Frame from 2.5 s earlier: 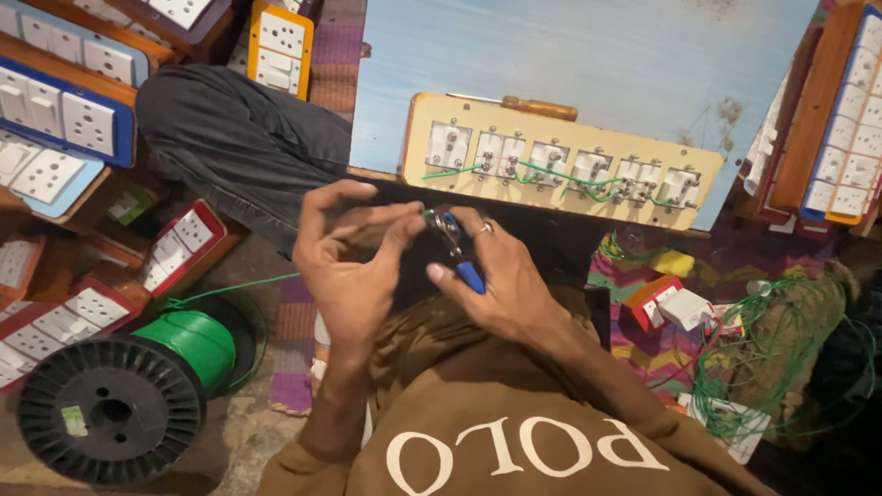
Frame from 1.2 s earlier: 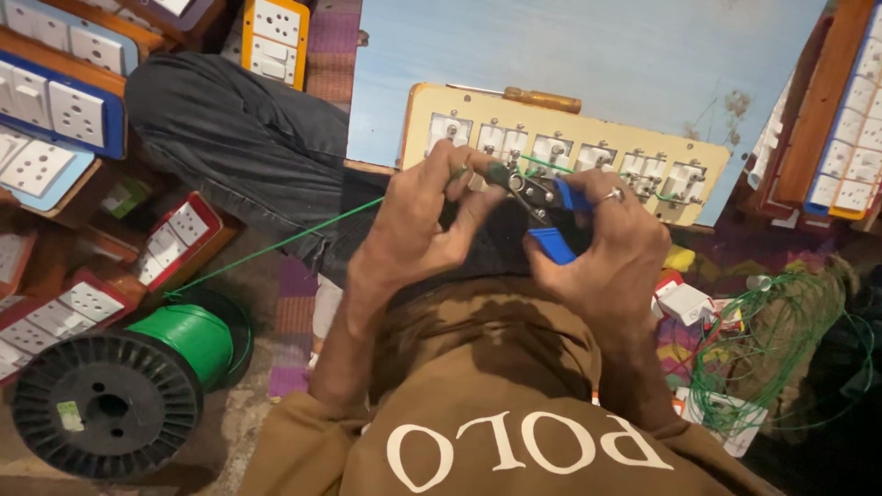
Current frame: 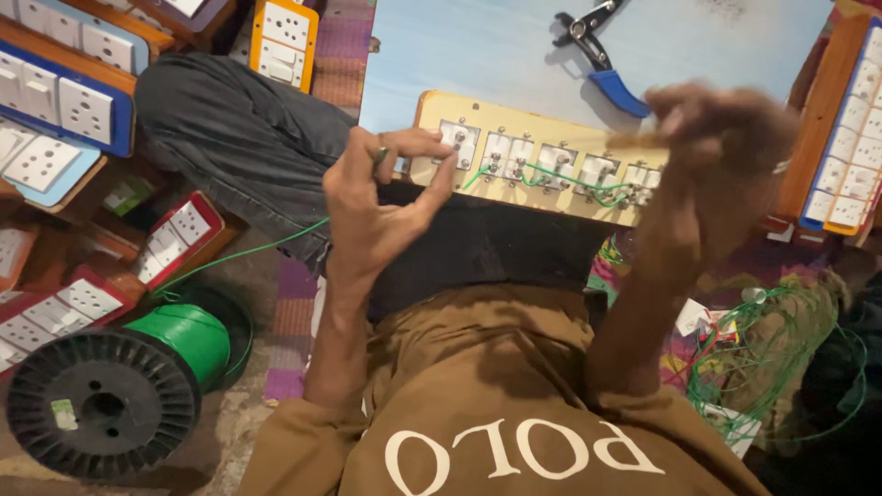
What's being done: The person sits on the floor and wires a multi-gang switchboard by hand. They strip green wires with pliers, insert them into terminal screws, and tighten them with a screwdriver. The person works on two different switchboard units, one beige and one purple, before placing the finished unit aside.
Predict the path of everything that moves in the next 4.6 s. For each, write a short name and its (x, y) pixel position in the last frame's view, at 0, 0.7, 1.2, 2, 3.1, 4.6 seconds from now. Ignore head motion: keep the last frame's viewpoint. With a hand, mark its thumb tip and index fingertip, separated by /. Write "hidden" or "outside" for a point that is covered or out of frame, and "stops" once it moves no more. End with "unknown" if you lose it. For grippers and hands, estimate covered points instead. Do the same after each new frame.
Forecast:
amber-handled screwdriver: (631, 141) (488, 212) (482, 203) (489, 161) (524, 157) hidden
long green wire: (269, 245) (277, 246) (279, 247) (272, 246) (258, 254) (359, 327)
left hand: (456, 155)/(399, 160) (428, 143)/(392, 162) (425, 142)/(395, 156) (451, 165)/(414, 145) (439, 171)/(396, 162) unknown
right hand: (650, 121)/(682, 82) (464, 176)/(469, 171) (456, 175)/(463, 163) (493, 171)/(519, 146) (534, 144)/(554, 111) (670, 326)/(661, 298)

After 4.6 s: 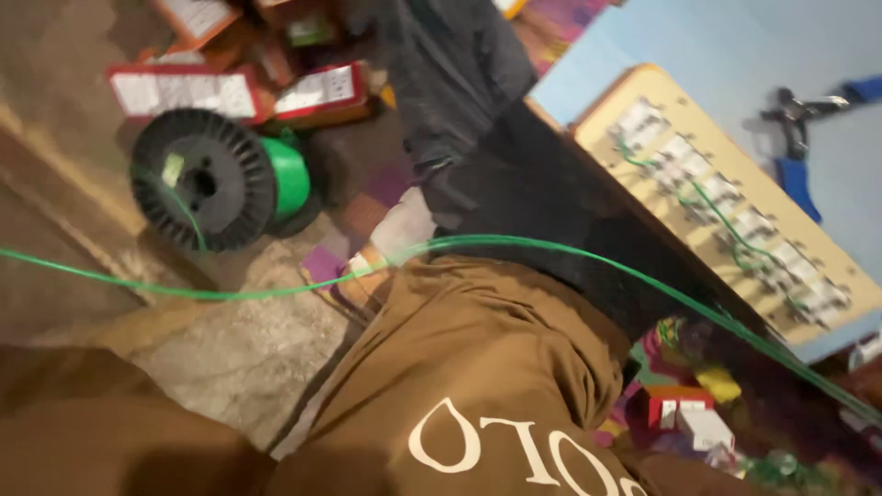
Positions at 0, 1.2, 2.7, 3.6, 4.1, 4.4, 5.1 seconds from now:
amber-handled screwdriver: hidden outside (868, 368) (845, 399) (877, 395) outside (863, 396)
long green wire: (441, 244) (584, 285) (559, 272) (561, 264) stops
right hand: (733, 410)/(747, 376) outside (873, 438)/outside outside outside (876, 428)/outside (870, 449)/outside

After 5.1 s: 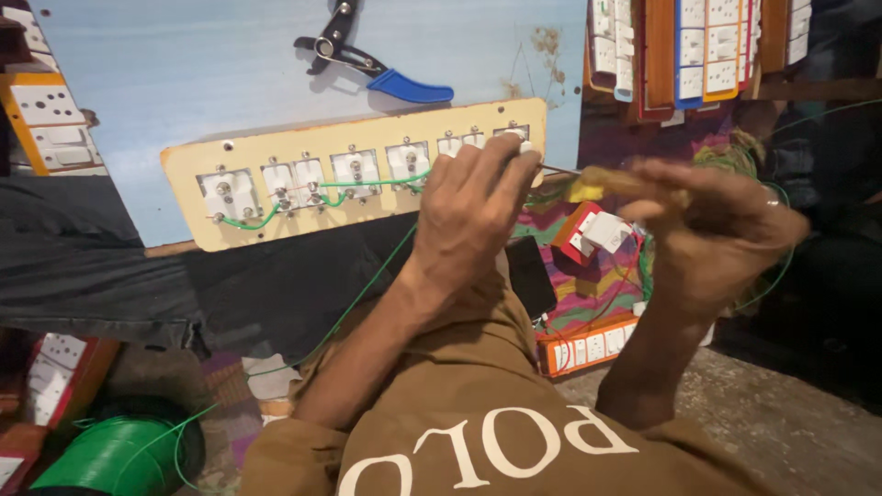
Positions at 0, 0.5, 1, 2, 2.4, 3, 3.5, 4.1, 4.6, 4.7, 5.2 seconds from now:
blue-handled wire stripper pliers: (356, 58) (356, 58) (561, 0) (473, 259) (496, 258) (590, 216) (617, 159) (378, 18) stops
amber-handled screwdriver: (601, 179) (353, 105) (320, 112) (320, 112) (320, 112) (320, 112) (320, 112) (383, 101) (488, 145) (485, 147) (452, 189)
long green wire: (365, 289) (360, 295) (322, 338) (258, 349) (277, 347) (290, 330) (320, 313) (283, 332) (293, 324) (294, 322) (293, 317)
left hand: (528, 178)/(529, 153) (524, 185)/(526, 153) (441, 233)/(435, 212) (430, 253)/(422, 228) (450, 227)/(415, 241) (546, 175)/(540, 153) (575, 216)/(519, 183) (449, 173)/(423, 189) (452, 173)/(433, 166) (451, 173)/(434, 164) (441, 160)/(422, 154)
right hand: (652, 192)/(673, 167) (429, 84)/(428, 43) outside/(562, 19) (468, 262)/(475, 228) (483, 282)/(471, 254) (565, 213)/(592, 170) (581, 172)/(605, 124) (404, 93)/(404, 64) (547, 117)/(571, 89) (540, 118)/(555, 98) (473, 195)/(463, 193)

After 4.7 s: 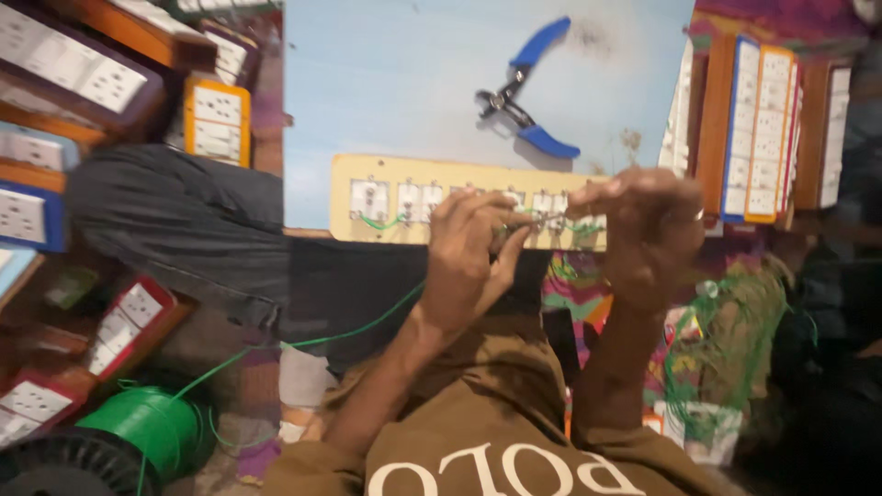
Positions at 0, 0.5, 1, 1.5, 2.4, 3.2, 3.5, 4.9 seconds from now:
amber-handled screwdriver: (579, 211) (551, 235) (660, 252) (574, 263) (556, 265) (562, 264) (561, 260) (568, 243)
long green wire: (361, 328) (359, 324) (364, 326) (339, 337) (335, 337) (335, 343) (340, 338) (341, 322)
left hand: (526, 230)/(517, 219) (518, 218)/(507, 209) (526, 218)/(498, 215) (481, 265)/(458, 257) (459, 258)/(481, 237) (467, 264)/(497, 229) (485, 251)/(502, 223) (512, 240)/(525, 217)
right hand: (616, 201)/(633, 187) (549, 250)/(544, 245) (645, 280)/(654, 255) (525, 236)/(537, 223) (509, 238)/(520, 227) (516, 232)/(527, 222) (516, 236)/(526, 222) (568, 253)/(576, 246)

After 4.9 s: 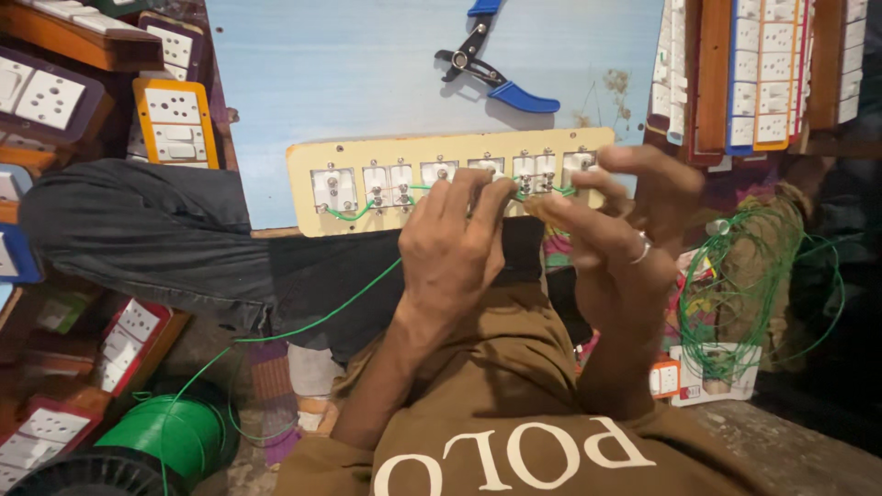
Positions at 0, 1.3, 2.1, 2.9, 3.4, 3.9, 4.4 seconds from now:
blue-handled wire stripper pliers: (480, 63) (480, 63) (484, 263) (500, 262) (525, 258) (549, 232) (584, 195)
amber-handled screwdriver: (549, 209) (480, 108) (438, 125) stops
long green wire: (331, 316) (311, 332) (294, 313) (301, 311) (306, 294) (331, 285) (319, 283)
left hand: (499, 207)/(509, 181) (462, 226)/(448, 213) (436, 215)/(424, 192) (462, 274)/(450, 255) (456, 221)/(450, 219) (507, 223)/(498, 202) (522, 227)/(471, 213)
right hand: (555, 217)/(562, 209) (537, 96)/(542, 49) (503, 269)/(472, 264) (483, 263)/(502, 237) (498, 253)/(528, 222) (536, 243)/(562, 207) (550, 192)/(585, 153)

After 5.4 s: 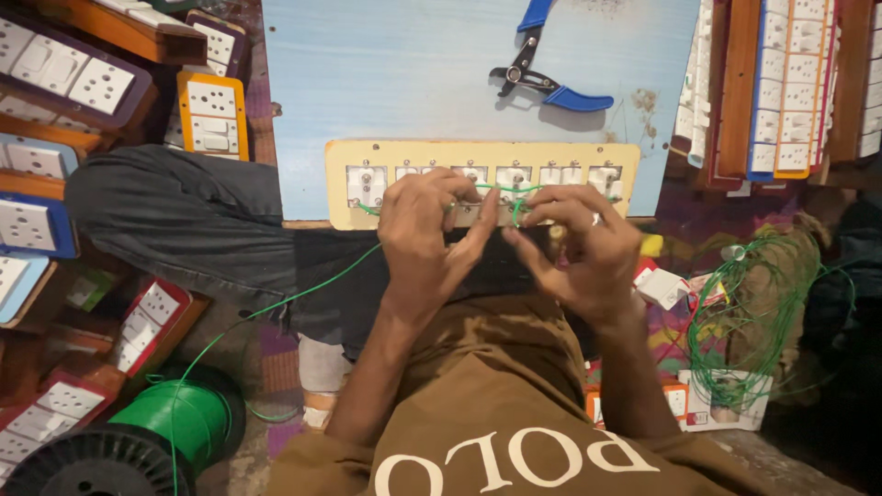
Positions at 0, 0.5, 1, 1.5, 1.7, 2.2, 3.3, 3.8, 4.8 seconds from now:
amber-handled screwdriver: (555, 237) (538, 236) (528, 236) (523, 230) (524, 228) (522, 230) (527, 214) (521, 210) (575, 175)
long green wire: (324, 284) (310, 295) (314, 308) (318, 306) (316, 308) (315, 304) (322, 293) (329, 289) (326, 297)
left hand: (494, 196)/(465, 194) (431, 224)/(431, 209) (450, 232)/(457, 205) (455, 232)/(461, 210) (455, 234)/(462, 211) (453, 238)/(469, 198) (485, 208)/(478, 196) (468, 225)/(492, 179) (472, 210)/(465, 194)
right hand: (516, 230)/(535, 213) (498, 209)/(510, 204) (490, 210)/(499, 202) (490, 205)/(499, 193) (491, 206)/(503, 195) (491, 208)/(501, 196) (539, 215)/(539, 208) (506, 230)/(528, 192) (547, 171)/(591, 141)

